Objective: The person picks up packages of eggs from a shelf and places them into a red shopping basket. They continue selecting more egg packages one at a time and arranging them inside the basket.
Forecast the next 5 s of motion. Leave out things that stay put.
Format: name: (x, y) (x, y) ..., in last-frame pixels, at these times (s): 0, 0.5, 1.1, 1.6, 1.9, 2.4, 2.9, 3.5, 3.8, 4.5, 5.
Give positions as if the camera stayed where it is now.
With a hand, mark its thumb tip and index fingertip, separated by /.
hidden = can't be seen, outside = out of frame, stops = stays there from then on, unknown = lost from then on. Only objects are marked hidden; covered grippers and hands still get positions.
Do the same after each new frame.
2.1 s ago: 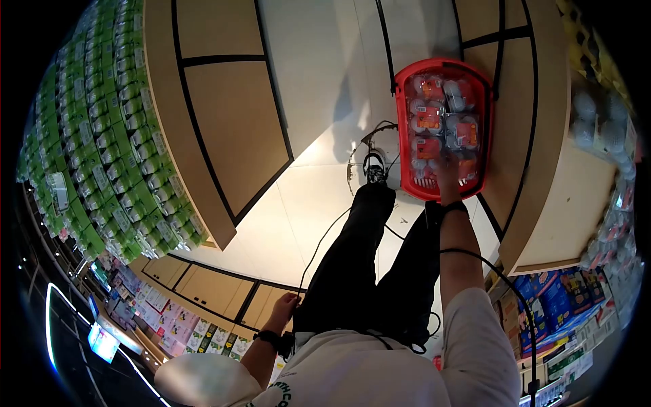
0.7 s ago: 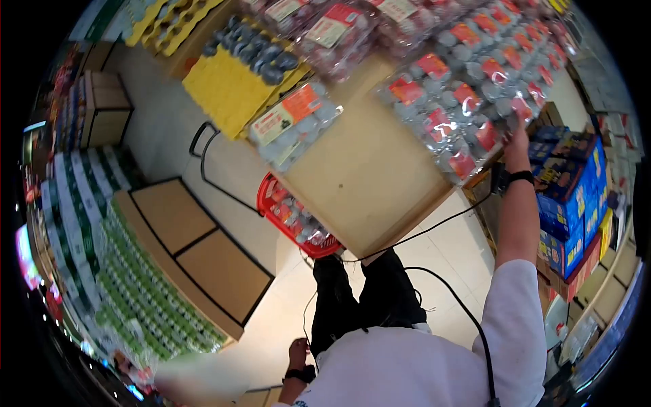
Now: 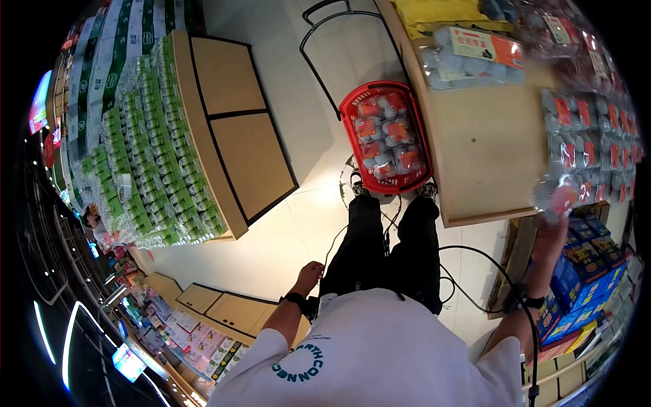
clear egg pack with orange label: (556, 195) (373, 122) (368, 110) stops
clear egg pack with orange label: (560, 194) (560, 194) (560, 194) (560, 194) (560, 194) (559, 192) (550, 189) (416, 178) (383, 131) (373, 133) (370, 134)
left hand: (322, 264)/(324, 267) (289, 280)/(292, 283) (291, 292)/(293, 296) (289, 273)/(293, 276) (307, 273)/(310, 273) (326, 284)/(327, 283) (321, 282)/(325, 283) (291, 267)/(295, 269) (285, 278)/(288, 281) (286, 290)/(290, 293) (276, 248)/(279, 250)
right hand: (564, 209)/(561, 195) (381, 119)/(386, 123) (372, 95)/(379, 95) (473, 134)/(468, 130) (567, 210)/(561, 210) (571, 204)/(564, 206) (560, 194)/(555, 188) (433, 176)/(442, 169) (384, 129)/(394, 130) (387, 146)/(394, 143) (437, 236)/(440, 233)

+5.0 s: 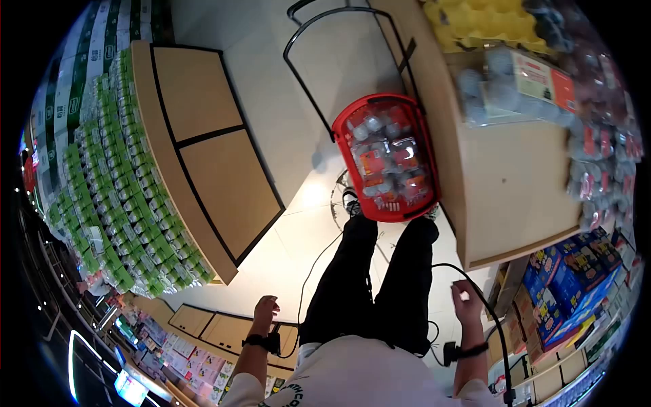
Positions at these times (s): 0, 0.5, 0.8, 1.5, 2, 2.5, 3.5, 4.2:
clear egg pack with orange label: (583, 182) (582, 182) (578, 178) (416, 258) (386, 200) (389, 202) (391, 211) (385, 210)
clear egg pack with orange label: (584, 140) (584, 140) (584, 140) (584, 140) (584, 140) (584, 140) (578, 132) (460, 282)
left hand: (274, 297)/(277, 298) (325, 293)/(324, 289) (334, 296)/(332, 291) (371, 231)/(379, 234) (384, 215)/(375, 209) (379, 213)/(373, 209) (387, 236)/(381, 232) (386, 225)/(387, 222)
right hand: (457, 283)/(460, 280) (588, 191)/(575, 189) (584, 181)/(577, 181) (425, 262)/(446, 237) (393, 208)/(399, 195) (415, 228)/(418, 216) (584, 135)/(574, 133) (482, 280)/(467, 265)

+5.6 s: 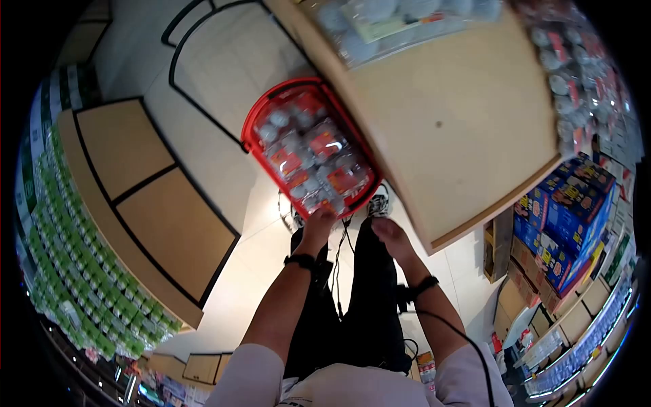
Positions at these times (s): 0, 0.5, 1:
left hand: (334, 213)/(332, 213) (336, 216)/(332, 224) (338, 230)/(336, 235)
right hand: (378, 226)/(376, 220) (568, 173)/(564, 174) (574, 139)/(564, 137)

